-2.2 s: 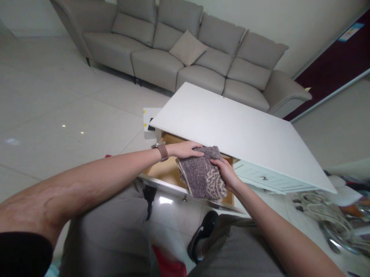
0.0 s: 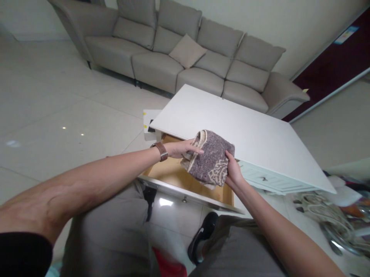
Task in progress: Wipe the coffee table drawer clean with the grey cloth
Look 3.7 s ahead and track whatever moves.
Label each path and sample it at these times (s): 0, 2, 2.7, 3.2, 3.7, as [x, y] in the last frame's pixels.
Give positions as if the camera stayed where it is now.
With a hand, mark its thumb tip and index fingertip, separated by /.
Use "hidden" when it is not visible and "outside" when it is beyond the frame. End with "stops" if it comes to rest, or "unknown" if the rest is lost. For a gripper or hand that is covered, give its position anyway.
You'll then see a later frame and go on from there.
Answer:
grey patterned cloth: [209, 158] [175, 160] [198, 164] [208, 166] hidden
left hand: [205, 154]/[210, 147] [176, 167]/[182, 155] [202, 175]/[205, 162] [209, 176]/[213, 166] unknown
right hand: [223, 150]/[216, 150] [217, 190]/[212, 187] [214, 208]/[209, 201] [211, 206]/[209, 198] [209, 202]/[208, 198]

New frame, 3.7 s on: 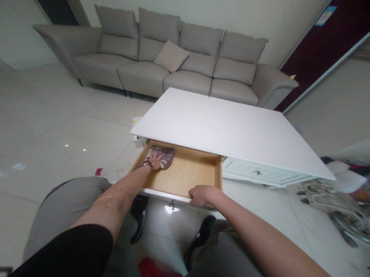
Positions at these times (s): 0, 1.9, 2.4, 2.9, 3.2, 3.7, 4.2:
grey patterned cloth: hidden hidden [158, 171] [157, 168] [158, 168] [159, 163] [160, 157]

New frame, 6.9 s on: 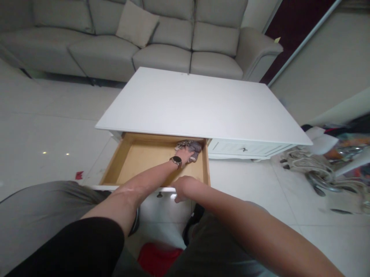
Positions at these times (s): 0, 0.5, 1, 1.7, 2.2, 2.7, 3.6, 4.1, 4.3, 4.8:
grey patterned cloth: [190, 149] [138, 152] [120, 149] [123, 144] [119, 150] [115, 156] hidden hidden hidden [163, 169]
left hand: [191, 157]/[195, 151] [140, 154]/[145, 147] [113, 158]/[124, 145] [135, 154]/[137, 149] unknown
right hand: [176, 205]/[173, 191] [176, 203]/[177, 192] [176, 203]/[177, 192] [177, 200]/[176, 192] [178, 199]/[176, 193] [179, 197]/[175, 192] [178, 197]/[178, 193] [179, 197]/[179, 195] [179, 196]/[179, 193] [173, 195]/[174, 186]

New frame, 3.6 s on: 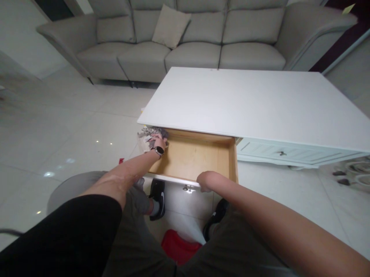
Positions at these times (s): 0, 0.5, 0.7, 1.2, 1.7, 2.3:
grey patterned cloth: hidden hidden hidden [191, 163] [188, 160] [174, 145]
right hand: [204, 192]/[203, 189] [205, 193]/[204, 190] [206, 192]/[204, 189] [200, 189]/[201, 181] [195, 179]/[187, 165] [169, 156]/[170, 146]

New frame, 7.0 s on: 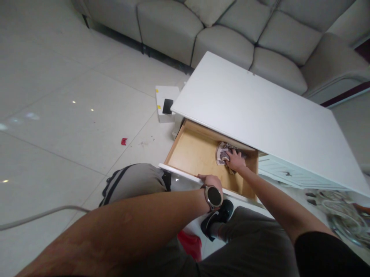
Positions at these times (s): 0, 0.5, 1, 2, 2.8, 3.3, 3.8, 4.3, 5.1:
grey patterned cloth: [230, 155] [192, 139] [219, 152] [232, 163] [231, 163] [231, 163] [231, 164] [229, 163] [200, 145]
right hand: [226, 160]/[225, 152] [190, 145]/[188, 134] [219, 157]/[217, 147] [227, 169]/[229, 157] [226, 171]/[228, 159] [227, 171]/[228, 160] [226, 171]/[228, 159] [224, 171]/[225, 160] [201, 150]/[198, 142]

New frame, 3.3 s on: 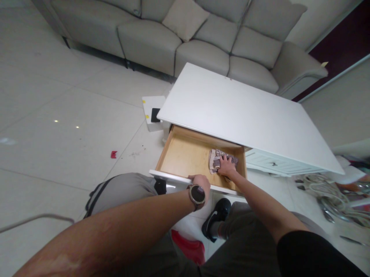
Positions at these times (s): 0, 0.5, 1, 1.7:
grey patterned cloth: [222, 162] [222, 162] [219, 162] [190, 148]
right hand: [219, 170]/[219, 159] [218, 169]/[219, 158] [216, 170]/[216, 159] [191, 152]/[187, 145]

